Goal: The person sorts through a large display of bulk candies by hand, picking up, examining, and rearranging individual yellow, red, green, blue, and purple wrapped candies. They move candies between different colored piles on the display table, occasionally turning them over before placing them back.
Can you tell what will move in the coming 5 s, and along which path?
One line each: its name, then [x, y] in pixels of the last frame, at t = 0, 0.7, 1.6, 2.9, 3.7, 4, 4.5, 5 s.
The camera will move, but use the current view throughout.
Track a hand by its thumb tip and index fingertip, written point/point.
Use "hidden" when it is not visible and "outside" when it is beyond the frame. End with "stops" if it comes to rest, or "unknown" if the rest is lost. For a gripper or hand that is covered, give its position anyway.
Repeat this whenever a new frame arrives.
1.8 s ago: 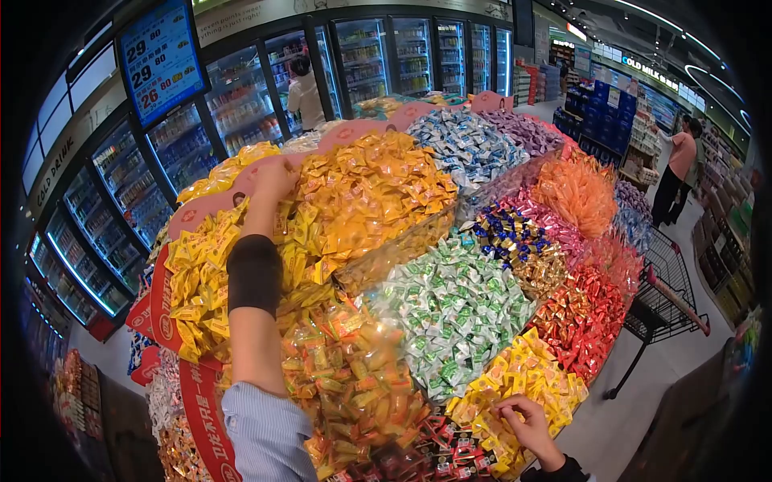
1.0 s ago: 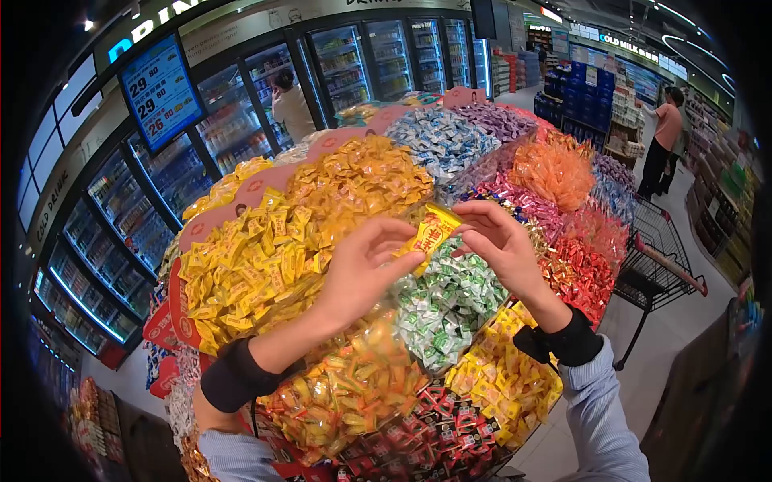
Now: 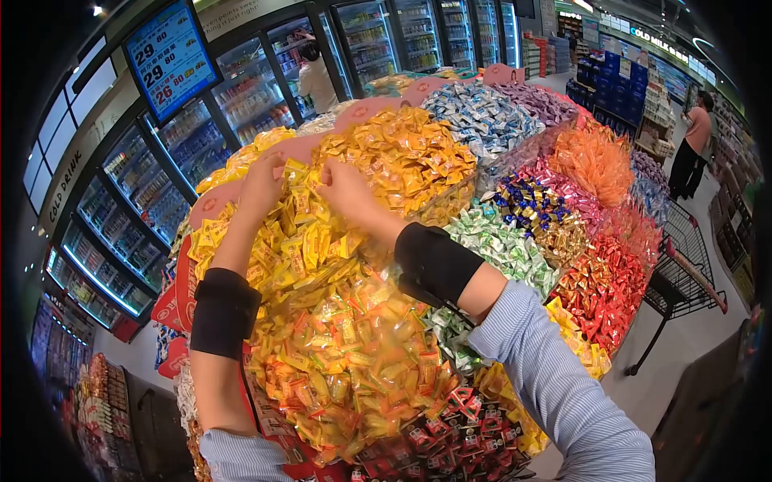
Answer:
left hand: [280, 177]/[282, 164] [274, 187]/[268, 172] [353, 229]/[343, 213] [473, 423]/[478, 405] [484, 263]/[483, 248] [482, 205]/[485, 195] [484, 200]/[482, 200] [568, 231]/[569, 229]
right hand: [320, 189]/[328, 180] [329, 212]/[323, 208] [441, 285]/[435, 279] [554, 444]/[549, 439] [575, 393]/[569, 390] [604, 341]/[598, 340] [607, 307]/[602, 304] [607, 256]/[601, 254]

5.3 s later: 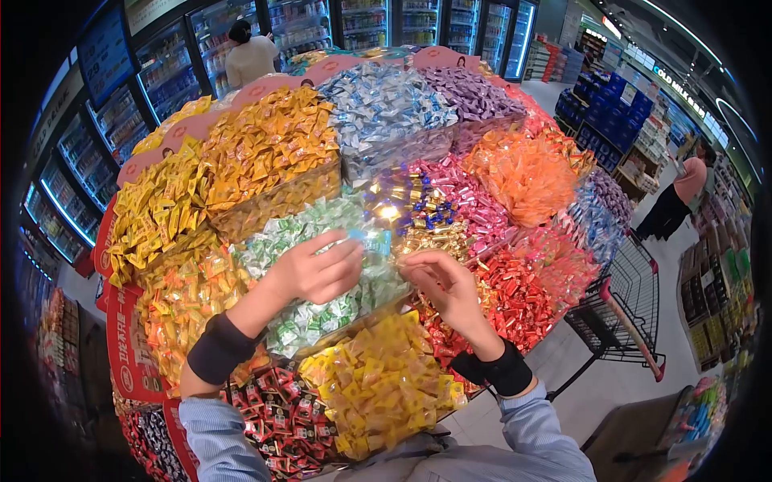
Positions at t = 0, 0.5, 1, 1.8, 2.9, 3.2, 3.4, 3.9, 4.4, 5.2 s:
light blue wrapped candy: [372, 242] [380, 254] [365, 139] hidden hidden hidden hidden hidden hidden hidden
light blue wrapped candy: hidden hidden hidden hidden hidden hidden hidden [380, 180] [375, 160] [352, 147]
left hand: [353, 265]/[355, 263] [360, 281]/[366, 280] [327, 279]/[341, 264] [338, 198]/[340, 192] [338, 200]/[344, 194] [338, 197]/[346, 187] [342, 185]/[345, 178] [370, 177]/[368, 175] [346, 199]/[345, 192] [340, 261]/[343, 250]
right hand: [412, 275]/[408, 259] [392, 262]/[389, 248] [372, 145]/[372, 136] [376, 144]/[369, 137] [401, 193]/[398, 190] [396, 200]/[394, 198] [403, 196]/[400, 195] [385, 183]/[387, 177] [390, 163]/[389, 157] [366, 152]/[362, 149]

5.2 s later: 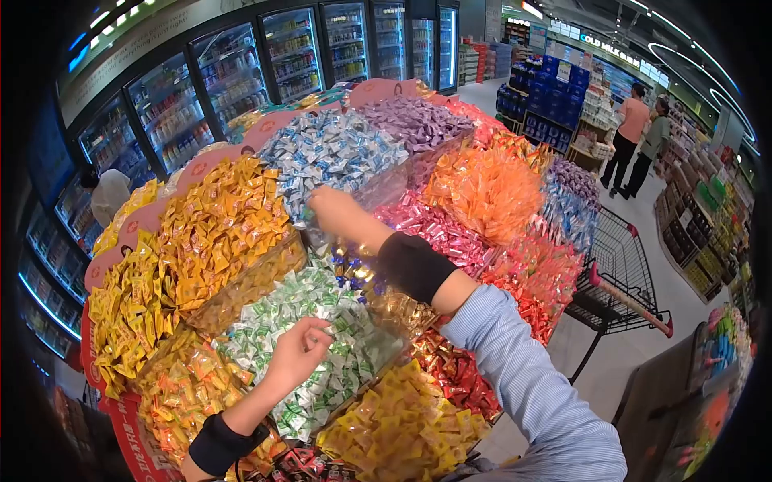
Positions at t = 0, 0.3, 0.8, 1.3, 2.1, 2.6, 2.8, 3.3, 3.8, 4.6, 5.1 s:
left hand: [326, 341]/[326, 328] [319, 349]/[320, 336] [336, 409]/[332, 396] [399, 463]/[392, 447] [402, 481]/[400, 470] [472, 426]/[475, 414] [523, 350]/[521, 340] [518, 264]/[513, 262] [512, 255]/[508, 250] [507, 265]/[505, 259] [508, 265]/[507, 260]
right hand: [322, 215]/[318, 213] [335, 203]/[323, 193] [517, 363]/[510, 351] [475, 436]/[472, 427] [458, 469]/[455, 460] [521, 396]/[516, 390] [560, 348]/[554, 344] [580, 298]/[574, 296] [584, 292]/[579, 290] stops

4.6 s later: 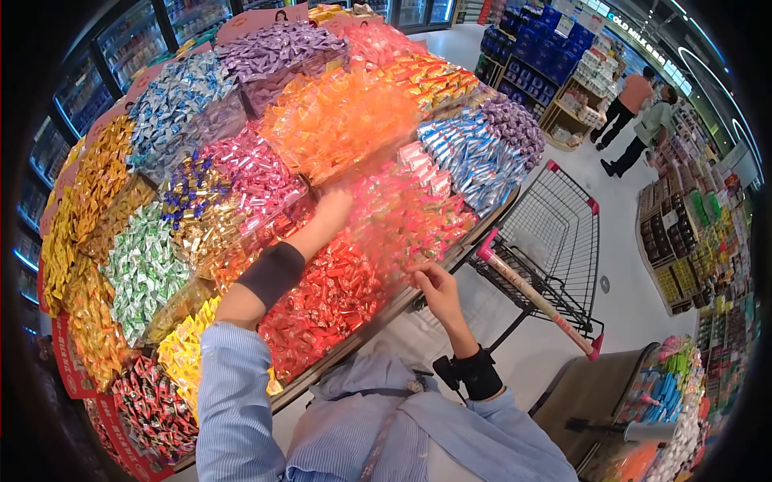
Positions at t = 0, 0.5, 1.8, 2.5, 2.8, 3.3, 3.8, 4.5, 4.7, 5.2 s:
left hand: [342, 209]/[342, 202] [345, 209]/[348, 203] [194, 359]/[192, 353] [201, 373]/[198, 366] [205, 377]/[202, 370] [237, 356]/[236, 347] [306, 294]/[304, 286] [318, 293]/[312, 281] [342, 309]/[343, 301] [229, 333]/[221, 336]
right hand: [416, 272]/[409, 269] [420, 273]/[414, 270] [316, 329]/[312, 327] [331, 284]/[326, 275] [332, 278]/[330, 266] [328, 324]/[328, 319] [323, 284]/[325, 277] [336, 322]/[334, 317] [360, 312]/[358, 305] [364, 316]/[363, 309]

